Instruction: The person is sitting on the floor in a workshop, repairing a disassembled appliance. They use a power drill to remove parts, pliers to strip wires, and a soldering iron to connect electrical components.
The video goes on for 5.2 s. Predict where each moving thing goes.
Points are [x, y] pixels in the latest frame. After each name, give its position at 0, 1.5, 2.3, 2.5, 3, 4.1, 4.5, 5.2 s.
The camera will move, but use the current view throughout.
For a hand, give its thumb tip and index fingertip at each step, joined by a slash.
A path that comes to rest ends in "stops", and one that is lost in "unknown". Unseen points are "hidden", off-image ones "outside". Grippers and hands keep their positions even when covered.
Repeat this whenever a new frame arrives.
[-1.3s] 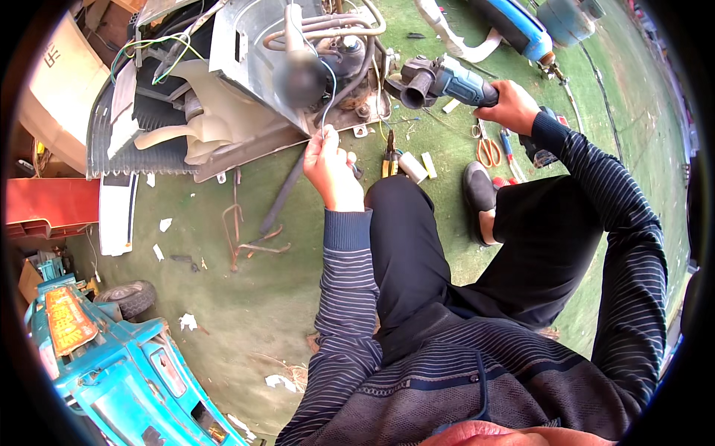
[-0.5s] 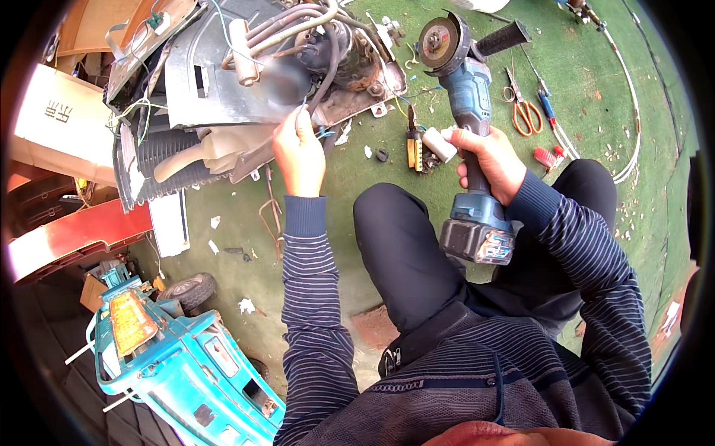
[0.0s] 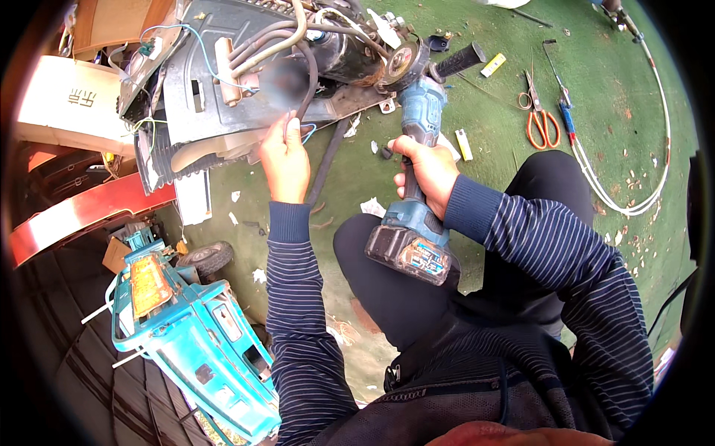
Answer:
blue cordless angle grinder: [420, 139] [350, 141] [346, 132] [345, 130] stops
thin blue wire: [237, 85] [277, 138] [282, 94] [251, 89] [248, 89] [285, 95] [286, 92] [285, 87]
left hand: [295, 120]/[294, 112] [294, 153]/[297, 139] [285, 135]/[284, 124] [264, 137]/[267, 125] [269, 139]/[271, 127] [274, 140]/[276, 127] [282, 135]/[280, 124] [299, 127]/[291, 118]
right hand: [393, 145]/[402, 155] [334, 150]/[338, 151] [328, 142]/[334, 144] [327, 141]/[332, 143] [324, 142]/[330, 145] [319, 141]/[325, 143] stops

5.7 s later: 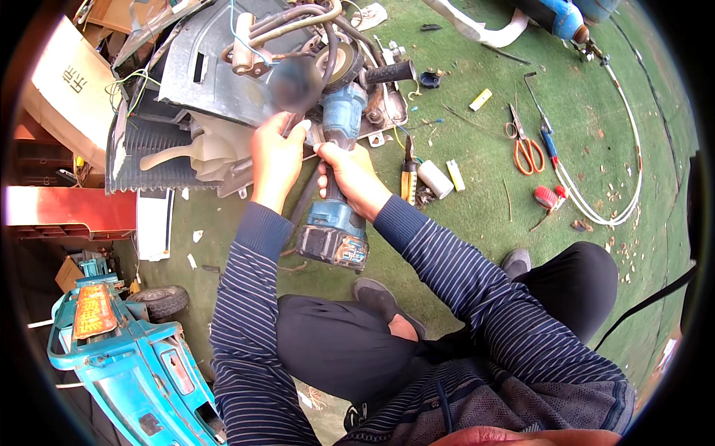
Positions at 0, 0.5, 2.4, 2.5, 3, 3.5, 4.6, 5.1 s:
blue cordless angle grinder: [340, 138] [341, 137] [469, 143] [533, 130] [582, 126] [580, 133] [576, 122] [576, 122]
left hand: [305, 123]/[303, 117] [304, 126]/[302, 118] [299, 127]/[298, 124] [299, 122]/[297, 120] [288, 123]/[287, 122] [292, 123]/[291, 122] [314, 118]/[310, 116] [316, 115]/[310, 114]
right hand: [319, 150]/[321, 154] [321, 147]/[324, 154] [446, 145]/[456, 156] [516, 139]/[521, 140] [572, 123]/[575, 131] [574, 130]/[582, 134] [538, 151]/[547, 146] [520, 148]/[530, 137]

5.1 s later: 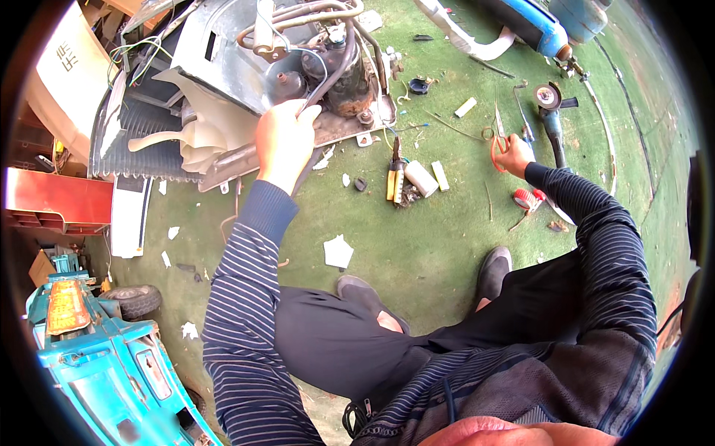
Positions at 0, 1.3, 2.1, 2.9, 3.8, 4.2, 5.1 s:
orange-handled scissors: [499, 143] [359, 99] [443, 174] [449, 162] stops
yellow-handled pliers: [395, 171] [395, 171] [395, 171] [395, 171] [382, 166] [359, 119] [361, 91]
bent copper tubing with valve: [305, 16] [305, 29] [303, 21] [294, 36] [301, 35] [304, 39] [325, 31]
left hand: [316, 108]/[309, 108] [318, 106]/[309, 113] [310, 114]/[306, 116] [265, 99]/[236, 106] [241, 38]/[243, 70] [250, 25]/[270, 66] [286, 35]/[277, 76]
right hand: [498, 153]/[508, 143] [355, 113]/[350, 104] [453, 175]/[452, 163] [442, 203]/[444, 199] [379, 185]/[384, 197] [378, 147]/[365, 156] [382, 112]/[362, 114]

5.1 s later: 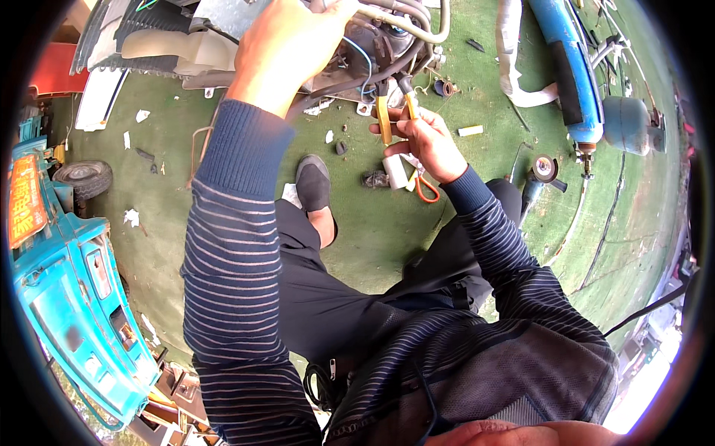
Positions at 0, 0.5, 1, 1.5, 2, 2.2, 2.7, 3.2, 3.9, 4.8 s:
yellow-handled pliers: [393, 94] [388, 85] [388, 68] [384, 68] [379, 73] [383, 77] [383, 106] [399, 131] [399, 97] [377, 73]
bent copper tubing with valve: [397, 16] [389, 14] [380, 14] [366, 10] [369, 20] [367, 16] [369, 16] [364, 18] [383, 22] [339, 91]
left hand: [356, 11]/[320, 43] [351, 6]/[314, 41] outside/[322, 27] outside/[306, 39] [326, 7]/[306, 43] [327, 4]/[289, 30] outside outside outside [270, 58]/[291, 70]
right hand: [401, 124]/[381, 111] [393, 107]/[376, 96] [387, 106]/[380, 80] [378, 89]/[374, 65] [367, 94]/[359, 81] [369, 92]/[359, 79] [377, 140]/[370, 115] [382, 154]/[387, 146] [370, 137]/[364, 157] [356, 117]/[363, 140]

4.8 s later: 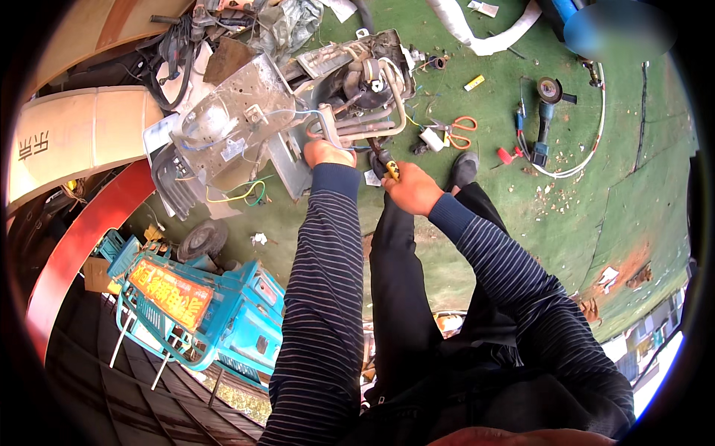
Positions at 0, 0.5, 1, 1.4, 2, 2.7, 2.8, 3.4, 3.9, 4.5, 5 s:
yellow-handled pliers: [384, 158] [425, 158] [424, 143] [426, 151] [437, 141] [385, 143] [389, 133] [415, 142] [418, 174] [410, 193] [423, 135]
bent copper tubing with valve: [366, 125] [368, 124] [372, 122] [381, 127] [374, 126] [362, 131] [364, 128] [376, 133] [368, 132] [380, 132] [376, 133]
left hand: [313, 134]/[329, 128] [325, 126]/[332, 129] [332, 124]/[333, 130] [345, 129]/[341, 137] [324, 136]/[332, 137] [318, 121]/[339, 114] [322, 124]/[342, 117] [308, 129]/[330, 127] [313, 120]/[340, 124] [329, 126]/[344, 128] [319, 126]/[345, 130]
right hand: [386, 179]/[395, 179] [421, 182]/[429, 183] [419, 164]/[424, 168] [421, 170]/[430, 176] [428, 158]/[432, 168] [387, 170]/[398, 174] [391, 161]/[400, 165] [408, 155]/[413, 154] [417, 193]/[424, 196] [416, 214]/[417, 221] [420, 147]/[415, 144]

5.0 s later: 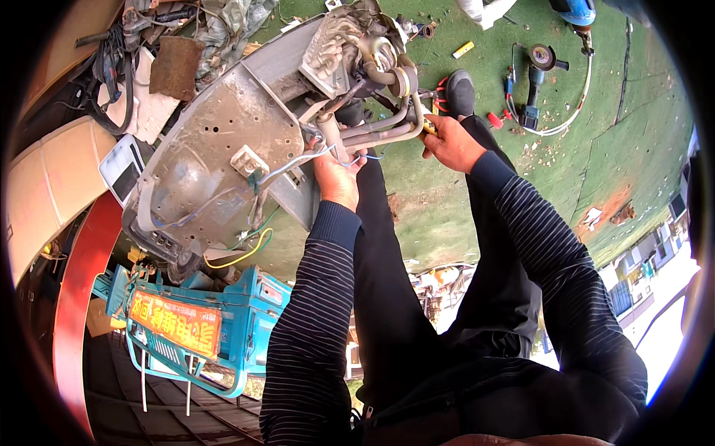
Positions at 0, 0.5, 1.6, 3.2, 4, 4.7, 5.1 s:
yellow-handled pliers: [427, 125] [399, 111] [391, 110] [475, 86] hidden hidden hidden
bent copper tubing with valve: [378, 132] [378, 136] [384, 140] [375, 125] [372, 118] [378, 113] [394, 101]
left hand: [310, 133]/[340, 131] [310, 136]/[338, 131] [315, 148]/[342, 140] [295, 124]/[314, 115] [310, 119]/[334, 109] [308, 136]/[328, 117] [315, 130]/[329, 98]
right hand: [426, 140]/[419, 135] [406, 131]/[401, 122] [403, 138]/[399, 122] [494, 100]/[487, 84] [414, 52]/[393, 31] [405, 42]/[371, 28] [434, 25]/[409, 9]

